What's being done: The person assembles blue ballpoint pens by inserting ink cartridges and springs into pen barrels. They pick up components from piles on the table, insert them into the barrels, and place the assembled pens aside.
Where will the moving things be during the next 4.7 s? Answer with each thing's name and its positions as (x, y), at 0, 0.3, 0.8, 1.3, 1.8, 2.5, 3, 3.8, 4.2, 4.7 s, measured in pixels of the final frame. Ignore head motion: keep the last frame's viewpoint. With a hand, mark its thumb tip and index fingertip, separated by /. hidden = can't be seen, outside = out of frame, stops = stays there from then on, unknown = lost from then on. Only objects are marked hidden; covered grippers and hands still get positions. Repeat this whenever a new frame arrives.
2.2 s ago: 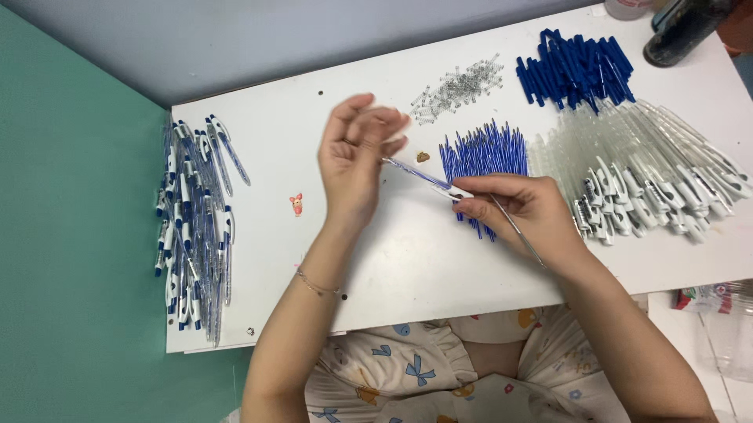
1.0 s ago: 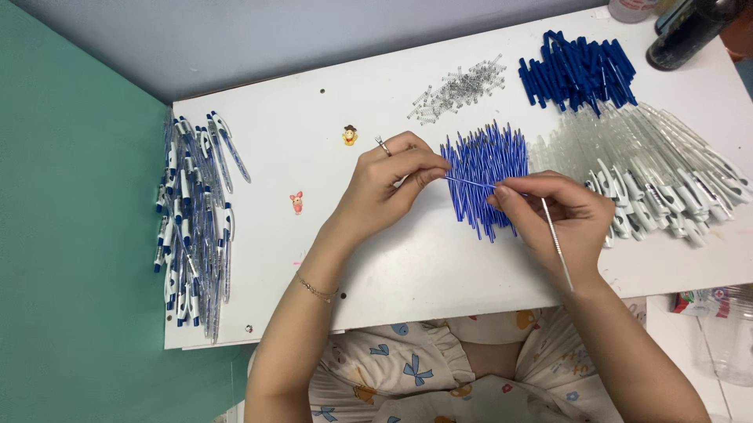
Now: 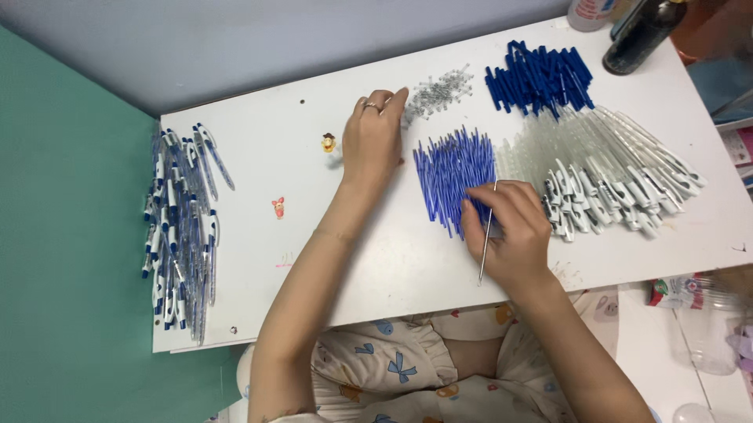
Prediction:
thin metal pick tool: (487, 233) (489, 261) (614, 230) (608, 247) (597, 260) (586, 266) (585, 263) (588, 265) (592, 275) (568, 159)
clear pen barrel with white clip: hidden hidden hidden hidden hidden hidden hidden (281, 199) (315, 175) (391, 122)
blue and white ballpoint pen: hidden hidden hidden hidden hidden hidden hidden (290, 192) (299, 168) (302, 176)
blue and white ballpoint pen: hidden hidden hidden hidden hidden (251, 149) (275, 125) stops
blue and white ballpoint pen: hidden hidden hidden hidden hidden hidden hidden hidden (275, 160) (279, 191)
left hand: (392, 111)/(407, 94) (447, 184)/(463, 139) (239, 217)/(187, 203) (250, 181)/(182, 187) (235, 195)/(208, 197) (286, 235)/(271, 210) (310, 200)/(290, 201) (295, 230)/(279, 226) (293, 182)/(276, 173) (392, 139)/(397, 100)
right hand: (465, 200)/(466, 191) (457, 230)/(465, 206) (622, 172)/(624, 175) (619, 186)/(615, 183) (595, 214)/(591, 211) (582, 215)/(582, 214) (579, 218)/(577, 217) (581, 219)/(582, 218) (589, 225)/(589, 218) (496, 131)/(455, 85)

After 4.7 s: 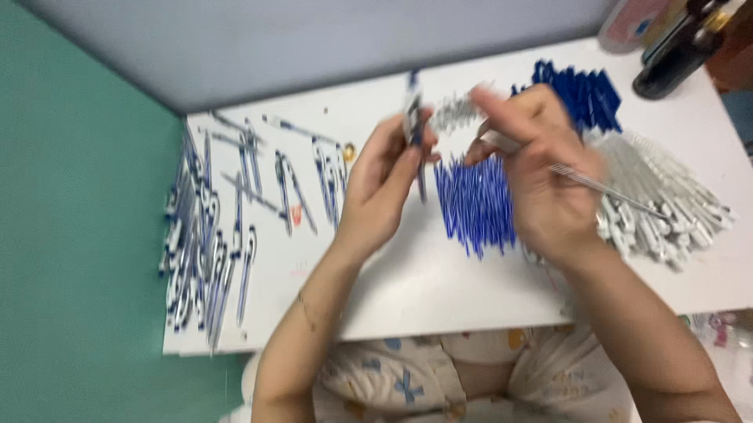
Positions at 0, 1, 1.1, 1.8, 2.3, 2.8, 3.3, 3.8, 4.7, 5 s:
thin metal pick tool: (600, 188) (526, 174) (525, 174) (511, 177) (652, 112) (586, 160) (529, 202) (480, 238) (511, 254) (491, 253)
clear pen barrel with white clip: (416, 139) (440, 180) (439, 183) (425, 182) (411, 176) (413, 177) (412, 176) (398, 166) (371, 159) (399, 176)
dark blue pen plunger: (413, 81) (439, 134) (437, 133) (467, 156) (552, 98) hidden hidden hidden hidden hidden
blue ink refill: hidden (440, 201) (439, 204) (405, 189) (481, 134) hidden hidden hidden hidden hidden
left hand: (416, 155)/(424, 118) (445, 196)/(444, 162) (445, 193)/(445, 163) (421, 192)/(442, 167) (405, 182)/(427, 159) (410, 185)/(432, 167) (415, 179)/(426, 163) (425, 173)/(425, 184) (403, 165)/(413, 155) (436, 185)/(437, 186)
right hand: (527, 156)/(486, 108) (463, 177)/(464, 172) (461, 176)/(463, 174) (474, 151)/(468, 147) (595, 54)/(596, 76) (561, 81)/(594, 96) (563, 63)/(589, 80) (441, 204)/(432, 194) (491, 227)/(499, 232) (460, 223)/(457, 198)

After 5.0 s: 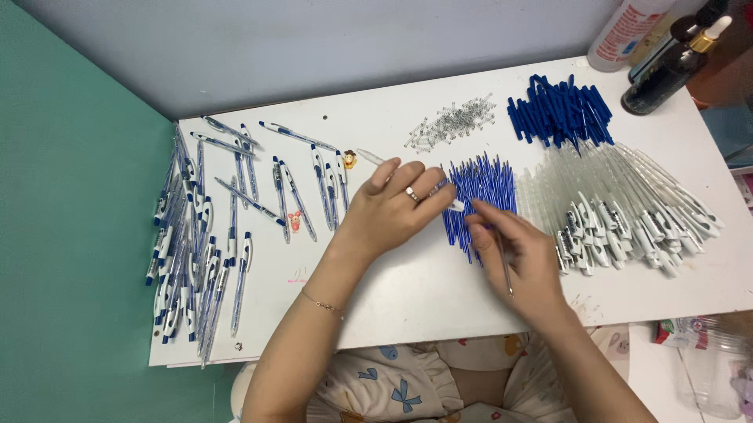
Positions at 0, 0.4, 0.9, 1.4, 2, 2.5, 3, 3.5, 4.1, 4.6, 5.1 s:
thin metal pick tool: (505, 258) (497, 262) (504, 250) (446, 138) (540, 300) (662, 280) (649, 272) (539, 241) (483, 197) (494, 180) (505, 166)
clear pen barrel with white clip: (409, 180) (416, 184) (381, 163) (362, 155) (465, 215) hidden hidden hidden hidden hidden hidden
clear pen barrel with white clip: (332, 200) (332, 200) (332, 200) (332, 200) (332, 200) (332, 200) (332, 200) hidden hidden hidden (401, 202)
blue and white ballpoint pen: (342, 182) (342, 182) (342, 182) (342, 182) (342, 182) (342, 182) (342, 182) (352, 199) (361, 216) (366, 184) (364, 179)
left hand: (447, 190)/(449, 191) (458, 196)/(444, 202) (432, 176)/(424, 183) (383, 154)/(394, 159) (482, 220)/(505, 208) (411, 215)/(433, 202) (424, 208)/(441, 204) (337, 176)/(317, 165) (340, 197)/(331, 177) (359, 189)/(350, 181) (404, 175)/(422, 135)
right hand: (472, 229)/(469, 203) (463, 229)/(460, 221) (466, 216)/(466, 210) (454, 131)/(444, 130) (502, 248)/(509, 230) (652, 233)/(663, 229) (642, 223)/(644, 214) (512, 200)/(501, 173) (437, 184)/(421, 163) (446, 165)/(438, 151) (455, 165)/(449, 161)

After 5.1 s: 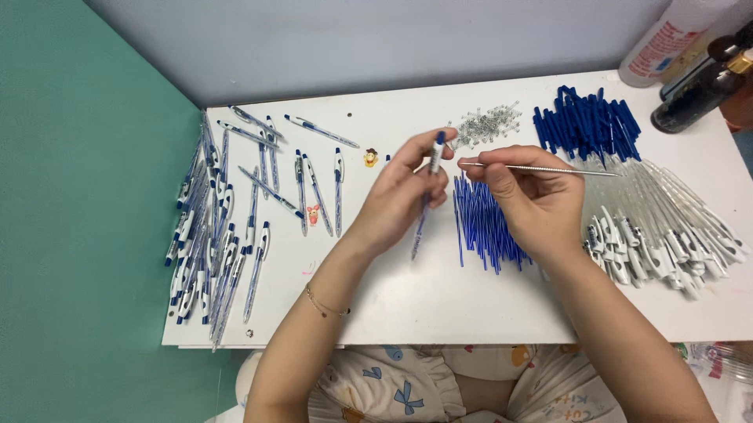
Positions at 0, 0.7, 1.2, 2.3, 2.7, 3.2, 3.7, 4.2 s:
thin metal pick tool: (539, 168) (546, 188) (545, 196) (683, 159) (660, 177) (630, 200) (600, 224) (720, 171)
clear pen barrel with white clip: (428, 197) (456, 191) (456, 193) (446, 182) (456, 207) (480, 192) (533, 181) (643, 171)
dark blue pen plunger: (440, 137) (461, 141) (457, 140) (587, 129) hidden hidden hidden hidden
blue ink refill: (422, 221) (455, 218) (458, 220) (432, 194) (458, 222) (494, 198) (514, 187) (514, 190)
left hand: (433, 171)/(455, 132) (471, 197)/(455, 137) (470, 196)/(454, 137) (463, 182)/(473, 156) (463, 178)/(470, 166) (437, 163)/(447, 163) (474, 200)/(490, 184) (489, 216)/(499, 214)
right hand: (488, 164)/(481, 159) (474, 177)/(475, 182) (471, 178)/(467, 182) (633, 89)/(626, 121) (619, 114)/(651, 116) (625, 76)/(641, 88) (550, 176)/(541, 171) (680, 107)/(658, 111)

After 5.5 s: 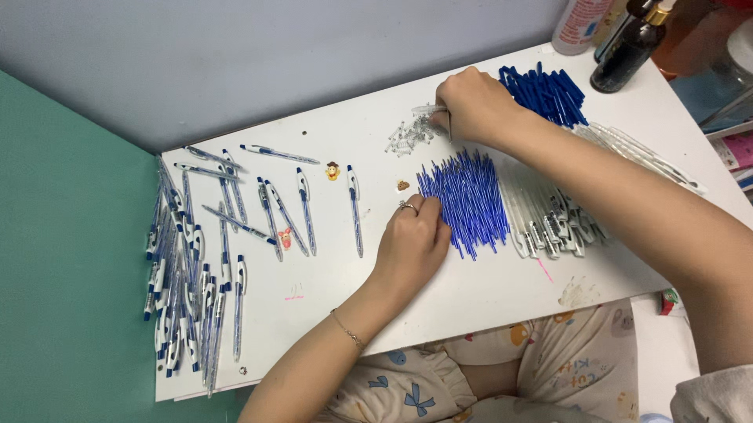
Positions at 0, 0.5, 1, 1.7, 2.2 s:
thin metal pick tool: (449, 122) (630, 162) (653, 192) (635, 171) (504, 180)
clear pen barrel with white clip: (433, 110) (594, 106) hidden hidden hidden
blue and white ballpoint pen: (355, 209) (355, 209) (357, 191) (427, 169) (429, 174)
left hand: (435, 222)/(434, 222) (433, 203)/(423, 204) (354, 201)/(341, 204) (422, 182)/(432, 163) (432, 193)/(434, 156)
right hand: (434, 121)/(453, 116) (597, 121)/(600, 109) (626, 178)/(628, 172) (542, 159)/(518, 140) (448, 175)/(445, 168)

